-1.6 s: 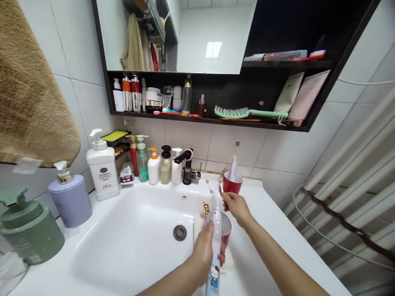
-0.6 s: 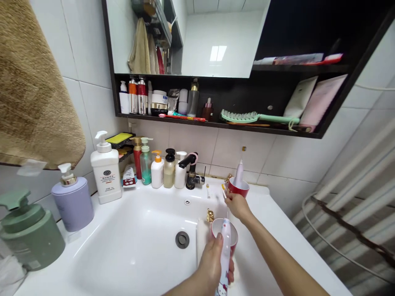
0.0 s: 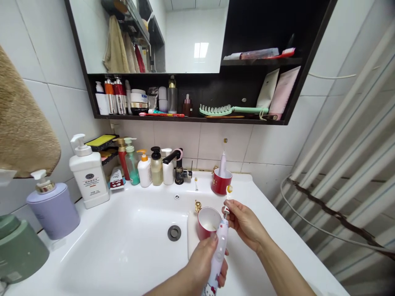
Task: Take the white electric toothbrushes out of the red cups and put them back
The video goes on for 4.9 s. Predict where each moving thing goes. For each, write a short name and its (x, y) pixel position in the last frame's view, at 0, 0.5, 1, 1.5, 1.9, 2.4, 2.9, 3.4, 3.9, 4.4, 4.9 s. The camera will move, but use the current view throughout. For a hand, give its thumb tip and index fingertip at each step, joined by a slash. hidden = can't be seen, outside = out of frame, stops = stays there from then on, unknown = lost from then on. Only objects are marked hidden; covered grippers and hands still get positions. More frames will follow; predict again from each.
Hello Kitty electric toothbrush handle: (218, 257) (218, 257) (213, 255) (211, 256) (209, 256) (203, 219) (208, 216) (229, 207) (251, 178) (243, 173) (243, 173)
plain pink-white and blue electric toothbrush handle: (223, 169) (223, 169) (223, 169) (223, 169) (223, 169) (223, 169) (223, 169) (223, 169) (223, 169) (224, 169) (215, 208)
red cup with gold ornament: (209, 224) (209, 224) (209, 224) (209, 224) (209, 224) (209, 224) (209, 234) (233, 235) (253, 197) (242, 187) (242, 187)
red cup with gold ornament: (221, 182) (221, 182) (221, 182) (221, 182) (221, 182) (221, 182) (221, 182) (221, 182) (221, 182) (227, 184) (221, 237)
white toothbrush head with yellowish bristles: (228, 198) (227, 197) (223, 195) (221, 194) (221, 194) (208, 168) (209, 183) (232, 174) (255, 152) (245, 149) (247, 149)
white toothbrush head with yellowish bristles: (225, 146) (225, 146) (225, 146) (225, 146) (225, 146) (225, 146) (225, 146) (225, 146) (225, 146) (227, 146) (216, 177)
left hand: (210, 229)/(225, 252) (207, 228)/(224, 252) (204, 223)/(221, 246) (206, 223)/(220, 243) (206, 222)/(218, 242) (196, 209)/(201, 202) (205, 242)/(210, 232) (232, 236)/(233, 230) (255, 194)/(253, 189) (228, 187)/(228, 181) (220, 240)/(222, 230)
right hand: (227, 201)/(227, 208) (225, 200)/(225, 208) (219, 203)/(219, 213) (216, 203)/(214, 213) (217, 203)/(211, 210) (203, 217)/(204, 200) (207, 214)/(207, 213) (228, 206)/(228, 209) (250, 176)/(250, 181) (242, 170)/(245, 175) (215, 208)/(214, 208)

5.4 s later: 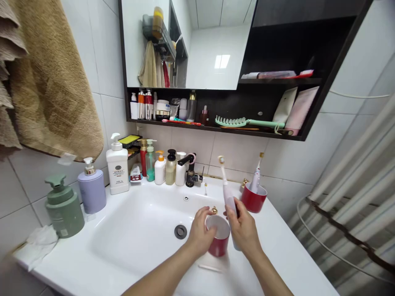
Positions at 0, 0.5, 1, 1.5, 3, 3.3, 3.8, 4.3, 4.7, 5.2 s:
plain pink-white and blue electric toothbrush handle: (232, 214) (207, 241) (207, 242) (212, 231) (213, 246) (214, 237) (216, 240) (219, 252) stops
red cup with gold ornament: (218, 236) (210, 220) stops
white toothbrush head with yellowish bristles: (206, 188) (206, 188) (206, 188) (206, 188) (206, 188) (206, 188) (219, 188) (236, 199) (233, 199) (231, 197)
white toothbrush head with yellowish bristles: (223, 169) (185, 188) (185, 189) (203, 179) (215, 194) (209, 187) stops
left hand: (213, 225)/(214, 214) (190, 194)/(193, 200) (190, 194)/(192, 200) (203, 204)/(212, 209) (209, 210)/(219, 226) (206, 208)/(216, 220) (208, 209)/(219, 223) (217, 214)/(229, 234) stops
right hand: (226, 207)/(225, 199) (199, 225)/(196, 232) (198, 226)/(196, 234) (208, 215)/(202, 215) (218, 196)/(217, 196) (211, 189)/(210, 190) (214, 190)/(213, 193) (230, 200)/(231, 205) (229, 200)/(231, 208) (228, 200)/(227, 208)

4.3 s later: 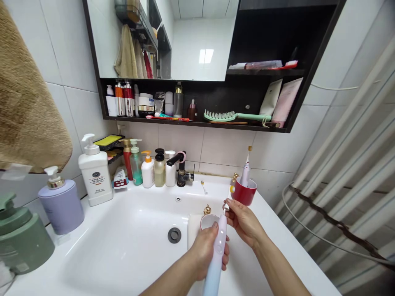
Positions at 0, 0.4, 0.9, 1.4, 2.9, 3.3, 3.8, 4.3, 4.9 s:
plain pink-white and blue electric toothbrush handle: (217, 257) (216, 258) (215, 257) (214, 256) (215, 207) (211, 215) (225, 175) (221, 170) (222, 171)
red cup with gold ornament: (209, 226) (209, 226) (209, 226) (209, 226) (209, 226) (213, 240) (224, 192) (223, 186) (222, 187)
white toothbrush head with yellowish bristles: (230, 197) (227, 197) (225, 196) (223, 194) (232, 166) (211, 184) (230, 152) (224, 150) (225, 150)
left hand: (213, 217)/(227, 237) (212, 217)/(228, 240) (211, 217)/(226, 238) (211, 217)/(224, 236) (204, 211)/(208, 207) (213, 245)/(217, 238) (223, 193)/(225, 188) (225, 186)/(224, 179) (248, 176)/(222, 143)
right hand: (225, 200)/(226, 204) (224, 200)/(226, 208) (223, 200)/(223, 209) (221, 201)/(220, 210) (212, 208)/(211, 206) (210, 217)/(208, 215) (221, 177)/(223, 181) (220, 172)/(222, 173) (249, 177)/(267, 150)

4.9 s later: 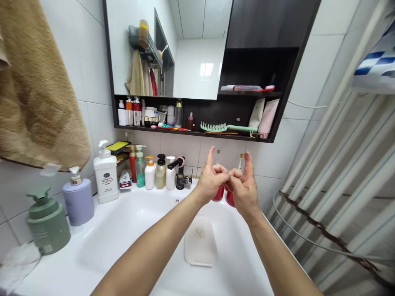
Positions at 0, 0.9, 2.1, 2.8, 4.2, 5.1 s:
Hello Kitty electric toothbrush handle: (238, 173) (238, 173) (194, 211) (188, 221) (193, 228) (193, 243)
red cup with gold ornament: (230, 197) (230, 197) (203, 232) (198, 219) stops
white toothbrush head with yellowish bristles: (241, 160) (241, 160) (177, 176) (173, 187) (184, 181) (211, 194)
left hand: (228, 175)/(211, 150) (202, 185)/(211, 207) (187, 192)/(188, 193) (175, 192)/(177, 193) (183, 198)/(191, 204) (193, 206)/(200, 218)
right hand: (229, 176)/(245, 157) (229, 181)/(231, 185) (206, 236)/(207, 239) (188, 227)/(187, 225) (190, 224)/(189, 233) (208, 198)/(208, 199)

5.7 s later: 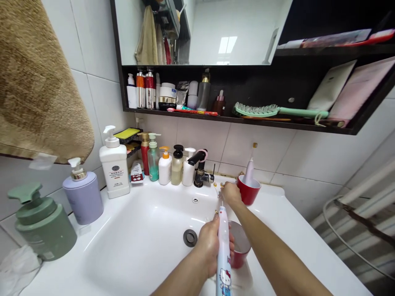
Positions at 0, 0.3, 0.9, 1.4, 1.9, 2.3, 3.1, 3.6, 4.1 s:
Hello Kitty electric toothbrush handle: (224, 251) (228, 260) outside (251, 294) (250, 293) (249, 292) (246, 291) (236, 250) (238, 233)
red cup with gold ornament: (238, 244) (238, 244) (238, 244) (238, 244) (238, 244) (238, 244) (238, 244) (238, 244) (240, 257)
white toothbrush head with yellowish bristles: (216, 189) (226, 192) (267, 219) (265, 215) (266, 216) (265, 216) (267, 215) (245, 184) (244, 196)
left hand: (215, 212)/(230, 226) (221, 218)/(237, 236) (252, 245)/(269, 275) (245, 239)/(265, 273) (243, 237)/(265, 271) (243, 238)/(264, 270) (246, 237)/(259, 262) (231, 220)/(239, 221) (235, 265)/(241, 260)
right hand: (222, 192)/(221, 190) (230, 202)/(227, 202) (266, 224)/(268, 233) (263, 225)/(261, 233) (262, 226)/(258, 236) (260, 225)/(256, 236) (258, 227)/(249, 236) (237, 240)/(233, 230) (238, 232)/(235, 228)

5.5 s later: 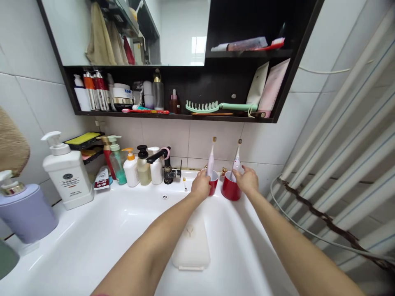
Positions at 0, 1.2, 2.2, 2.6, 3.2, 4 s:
Hello Kitty electric toothbrush handle: (236, 169) (227, 174) stops
plain pink-white and blue electric toothbrush handle: (210, 167) (157, 250) (172, 269) (169, 273) (173, 273) (175, 272)
red cup with gold ornament: (211, 183) (170, 239) stops
white toothbrush head with yellowish bristles: (214, 145) (164, 182) (198, 197) (196, 199) stops
left hand: (209, 187)/(213, 182) (179, 215)/(194, 226) (191, 227)/(203, 249) (193, 227)/(202, 250) (192, 227)/(203, 251) (195, 232)/(203, 252)
right hand: (233, 170)/(240, 167) (189, 207)/(188, 204) (209, 197)/(207, 201) (211, 197)/(208, 202) stops

